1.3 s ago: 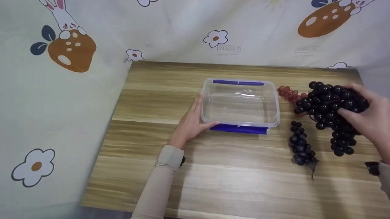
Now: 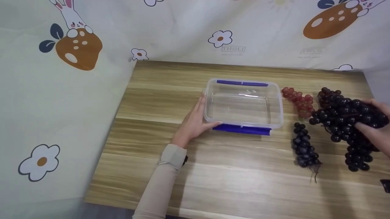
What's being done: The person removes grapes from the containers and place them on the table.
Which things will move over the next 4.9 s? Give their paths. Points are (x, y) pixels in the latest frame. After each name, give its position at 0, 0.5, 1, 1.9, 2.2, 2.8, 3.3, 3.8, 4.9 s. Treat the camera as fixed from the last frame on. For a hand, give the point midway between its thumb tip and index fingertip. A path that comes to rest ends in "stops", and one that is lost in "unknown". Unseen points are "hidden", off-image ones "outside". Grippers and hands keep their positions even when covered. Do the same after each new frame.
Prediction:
large bunch of black grapes: (350, 123) (355, 129) (360, 135) (359, 143) (359, 146) (357, 151) (353, 155) (352, 156) (355, 153)
right hand: (358, 111) (366, 119) (369, 124) (367, 132) (369, 136) (363, 141) (358, 145) (357, 145) (366, 147)

